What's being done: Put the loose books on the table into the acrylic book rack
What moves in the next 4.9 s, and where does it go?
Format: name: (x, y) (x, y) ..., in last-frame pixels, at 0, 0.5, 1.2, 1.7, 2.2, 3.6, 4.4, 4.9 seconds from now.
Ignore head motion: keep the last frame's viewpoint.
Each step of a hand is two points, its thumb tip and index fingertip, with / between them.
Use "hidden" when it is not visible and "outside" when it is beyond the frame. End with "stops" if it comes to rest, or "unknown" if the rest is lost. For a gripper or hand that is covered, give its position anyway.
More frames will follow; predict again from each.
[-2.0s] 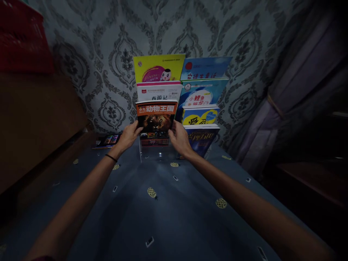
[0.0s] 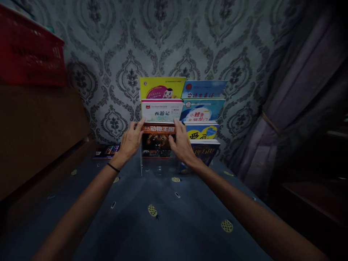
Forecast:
left hand: (141, 131)/(143, 118) (142, 130)/(145, 123) (141, 138)/(141, 123) (142, 136)/(143, 125) (143, 135)/(144, 126) (143, 136)/(144, 129) (142, 137)/(143, 125) (144, 137)/(141, 119)
right hand: (170, 136)/(172, 117) (169, 137)/(168, 122) (167, 127)/(171, 121) (169, 129)/(169, 128) unknown

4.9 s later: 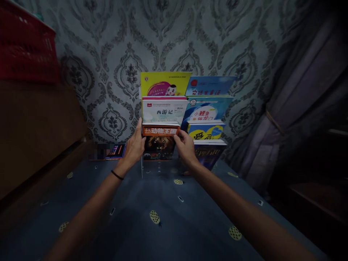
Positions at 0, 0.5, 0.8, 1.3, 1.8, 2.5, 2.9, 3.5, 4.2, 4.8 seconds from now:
left hand: (144, 138)/(141, 119) (144, 137)/(147, 121) (143, 137)/(147, 121) (143, 138)/(147, 121) (143, 144)/(144, 139) (144, 143)/(144, 139) (144, 141)/(144, 138) (143, 142)/(144, 140) (145, 136)/(146, 133) (144, 137)/(146, 131)
right hand: (173, 134)/(170, 128) (174, 133)/(172, 121) (175, 131)/(173, 121) (175, 130)/(172, 122) (175, 130)/(172, 121) (177, 132)/(174, 123) (169, 146)/(169, 145) (171, 147)/(170, 146) (171, 135)/(170, 129) (173, 135)/(171, 129)

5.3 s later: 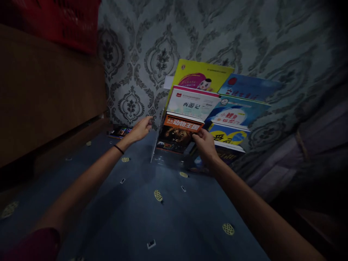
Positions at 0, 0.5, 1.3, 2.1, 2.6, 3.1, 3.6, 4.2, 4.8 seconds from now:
left hand: (149, 127)/(154, 119) (135, 154)/(140, 152) (154, 139)/(158, 133) (160, 136)/(164, 129) (160, 136)/(164, 128) (162, 132)/(166, 121) (161, 134)/(166, 123) (161, 134)/(165, 124) (157, 133)/(165, 127)
right hand: (190, 134)/(189, 127) (186, 143)/(188, 140) (185, 143)/(189, 143) (187, 145)/(192, 145) (188, 145)/(190, 144) (189, 139)/(191, 133) (188, 144)/(188, 144) (190, 149)/(189, 149) (190, 150)/(189, 152)

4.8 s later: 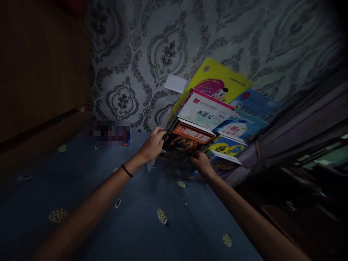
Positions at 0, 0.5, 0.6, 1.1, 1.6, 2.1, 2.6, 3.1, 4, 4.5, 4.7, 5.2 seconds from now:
thin blue booklet: hidden hidden hidden hidden hidden hidden hidden hidden (127, 143) (127, 143) (127, 143) (146, 150)
left hand: (161, 141)/(170, 134) (160, 142)/(169, 137) (161, 143)/(169, 137) (161, 146)/(170, 135) (162, 145)/(169, 134) (163, 145)/(169, 134) (166, 146)/(171, 133) (165, 147)/(171, 132) (150, 135)/(158, 131) (130, 146)/(126, 137) (128, 145)/(125, 137) (121, 151)/(125, 144)
right hand: (189, 159)/(189, 160) (190, 160)/(189, 161) (190, 159)/(188, 160) (188, 158)/(188, 157) (190, 156)/(192, 155) (190, 157)/(192, 156) (192, 154)/(193, 153) (193, 155)/(193, 154) (192, 159)/(195, 149) (157, 189)/(150, 181) (149, 191)/(142, 186) (150, 190)/(142, 188)

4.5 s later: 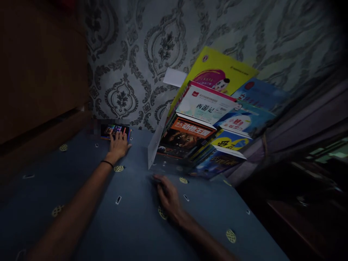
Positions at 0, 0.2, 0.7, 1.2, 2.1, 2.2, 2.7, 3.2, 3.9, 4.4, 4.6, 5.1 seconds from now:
black Great Wall cover book: (113, 132) (113, 131) (115, 137) (110, 151) (109, 158) (107, 158) (106, 157) (101, 155) (127, 223) (164, 238) (167, 241) (171, 245)
thin blue booklet: (130, 136) (130, 136) (144, 146) (147, 165) (140, 168) (138, 167) (131, 166) (128, 159) (106, 156) stops
left hand: (131, 143)/(126, 134) (128, 143)/(126, 135) (122, 149)/(125, 142) (123, 164)/(121, 162) (124, 173)/(119, 165) (123, 174)/(117, 165) (105, 160)/(101, 149) (93, 165)/(85, 153) (113, 251)/(106, 218) (147, 259)/(143, 232) (144, 258)/(141, 230) (184, 254)/(178, 221)
right hand: (158, 185)/(151, 177) (150, 187)/(142, 183) (151, 187)/(143, 184) (151, 188)/(143, 186) (127, 180)/(122, 163) (127, 178)/(120, 163) (129, 173)/(122, 159) (129, 169)/(123, 155) (134, 168)/(128, 160) (139, 223)/(125, 213) (165, 216)/(155, 200) (181, 214)/(169, 199)

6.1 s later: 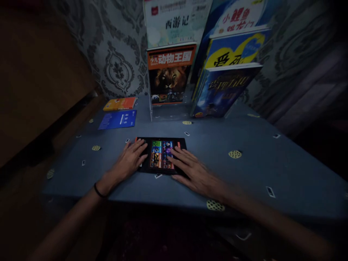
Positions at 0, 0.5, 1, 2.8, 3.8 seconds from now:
black Great Wall cover book: (160, 156) (160, 156) (160, 156) (154, 135) (166, 156)
left hand: (146, 155)/(148, 146) (155, 175)/(155, 156) (151, 169)/(153, 161) (131, 117)/(128, 124) (152, 144)/(152, 146)
right hand: (173, 175)/(165, 158) (179, 174)/(173, 160) (180, 174)/(170, 162) (179, 138)/(180, 145) (172, 133)/(168, 131)

